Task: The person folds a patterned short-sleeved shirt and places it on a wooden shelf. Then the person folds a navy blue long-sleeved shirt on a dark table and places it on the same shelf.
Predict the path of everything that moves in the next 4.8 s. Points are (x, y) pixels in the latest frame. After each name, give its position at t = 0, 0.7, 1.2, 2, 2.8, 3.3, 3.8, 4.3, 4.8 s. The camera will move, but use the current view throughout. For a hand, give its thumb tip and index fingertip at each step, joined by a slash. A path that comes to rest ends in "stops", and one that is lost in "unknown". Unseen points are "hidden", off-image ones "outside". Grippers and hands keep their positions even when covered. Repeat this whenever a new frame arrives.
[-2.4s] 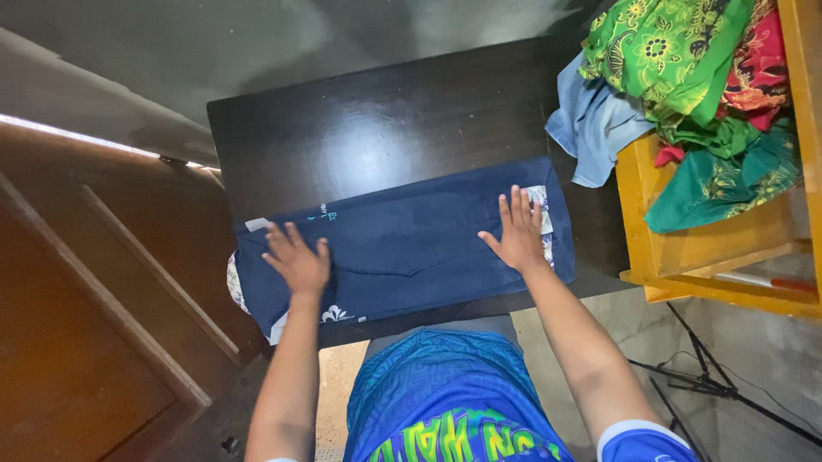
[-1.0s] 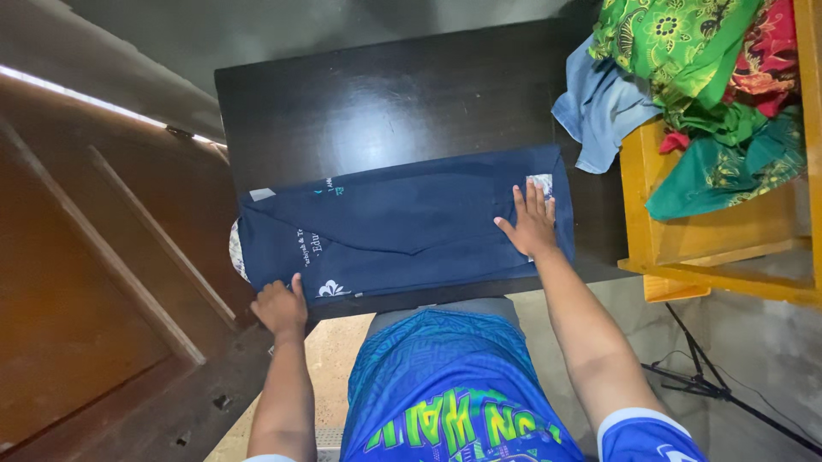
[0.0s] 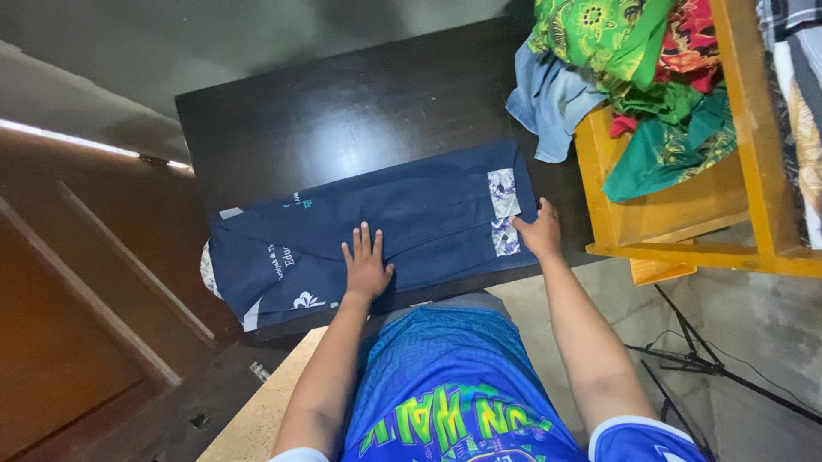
navy blue long-sleeved shirt: (372, 235) (376, 234) (369, 242) (358, 245) (351, 245) (350, 245) (344, 241) (339, 243) (335, 245)
left hand: (392, 268)/(377, 230) (446, 236)/(435, 210) (494, 219)/(483, 208) (474, 224)/(475, 213) (446, 227)/(451, 221) (408, 230)/(410, 228) (370, 239)/(354, 233) (352, 244)/(338, 238) (344, 246)/(344, 243)
right hand: (511, 220)/(541, 199) (513, 209)/(523, 197) (506, 215)/(515, 196) (472, 248)/(481, 204) (507, 227)/(503, 214) (493, 242)/(489, 230) (485, 250)/(482, 238) (451, 284)/(451, 267) (446, 291)/(442, 258)

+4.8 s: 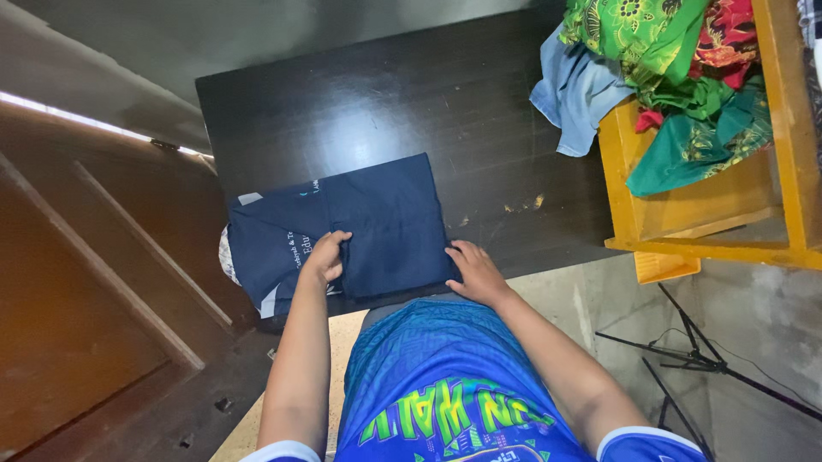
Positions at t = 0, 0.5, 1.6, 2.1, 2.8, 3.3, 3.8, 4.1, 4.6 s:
left hand: (348, 234)/(349, 230) (344, 230)/(346, 234) (349, 209)/(341, 210) (346, 229)/(346, 227) (352, 221)/(345, 236) (349, 223)/(335, 222) (348, 223)/(338, 220) (358, 226)/(334, 220) (434, 249)/(417, 217)
right hand: (449, 283)/(447, 250) (433, 283)/(424, 249) (378, 226)/(370, 209) (376, 210)/(373, 206) (385, 231)/(386, 203) (418, 220)/(428, 191) (407, 236)/(416, 199) (406, 236)/(416, 199) (415, 236)/(415, 203)

